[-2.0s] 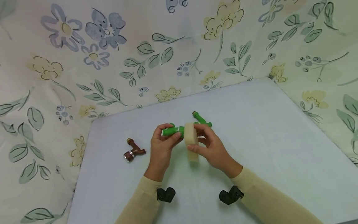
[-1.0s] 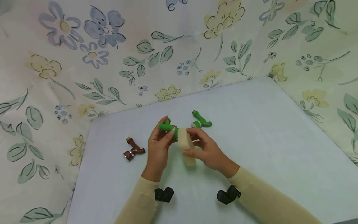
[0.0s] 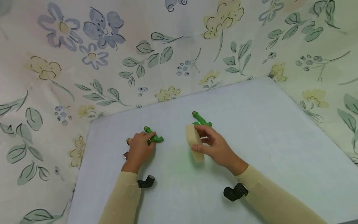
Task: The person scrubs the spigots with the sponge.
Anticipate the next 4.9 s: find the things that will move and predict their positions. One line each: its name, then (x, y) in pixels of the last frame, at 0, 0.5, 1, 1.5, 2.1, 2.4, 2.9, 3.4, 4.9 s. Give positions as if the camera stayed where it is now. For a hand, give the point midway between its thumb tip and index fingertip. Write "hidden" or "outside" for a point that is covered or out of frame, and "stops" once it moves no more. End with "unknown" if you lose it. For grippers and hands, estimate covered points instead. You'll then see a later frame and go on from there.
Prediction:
beige sponge: (195, 142) (200, 142) (218, 138) (226, 133) (224, 134) (222, 136) (211, 139) (202, 142) (201, 144)
green spigot: (201, 120) (201, 120) (201, 120) (201, 120) (200, 121) (198, 123) (192, 126) (193, 135) (193, 137)
left hand: (154, 138) (156, 135) (172, 116) (189, 115) (198, 124) (195, 122) (187, 122) (190, 129) (189, 130)
right hand: (193, 138) (199, 137) (217, 131) (227, 127) (224, 129) (222, 131) (210, 133) (199, 137) (199, 138)

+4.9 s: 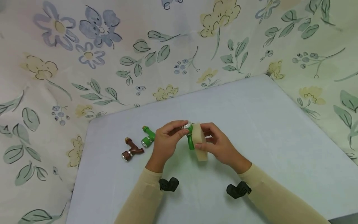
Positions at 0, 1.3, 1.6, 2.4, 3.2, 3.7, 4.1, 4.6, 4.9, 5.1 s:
green spigot: (190, 135) (189, 131) (190, 134) (190, 137) (187, 132) (187, 136) (189, 137) (188, 137) (186, 135) (184, 129)

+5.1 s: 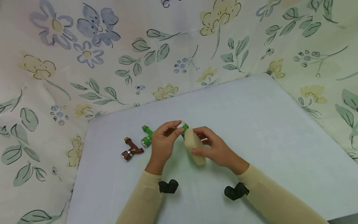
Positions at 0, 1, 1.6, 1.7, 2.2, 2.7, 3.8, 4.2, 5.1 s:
beige sponge: (195, 146) (203, 135) (204, 136) stops
right hand: (192, 141) (202, 128) stops

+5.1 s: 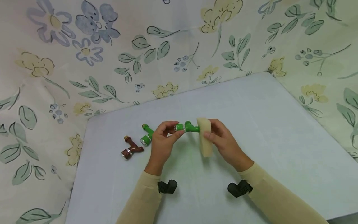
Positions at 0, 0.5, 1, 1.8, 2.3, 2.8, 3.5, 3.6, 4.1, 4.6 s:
beige sponge: (205, 137) (206, 136) (205, 136) (204, 138) (204, 138) (202, 133) (199, 133) (201, 132) (204, 129) (204, 131)
left hand: (180, 128) (180, 128) (181, 128) (182, 129) (180, 128) (190, 135) (190, 132) (190, 134) stops

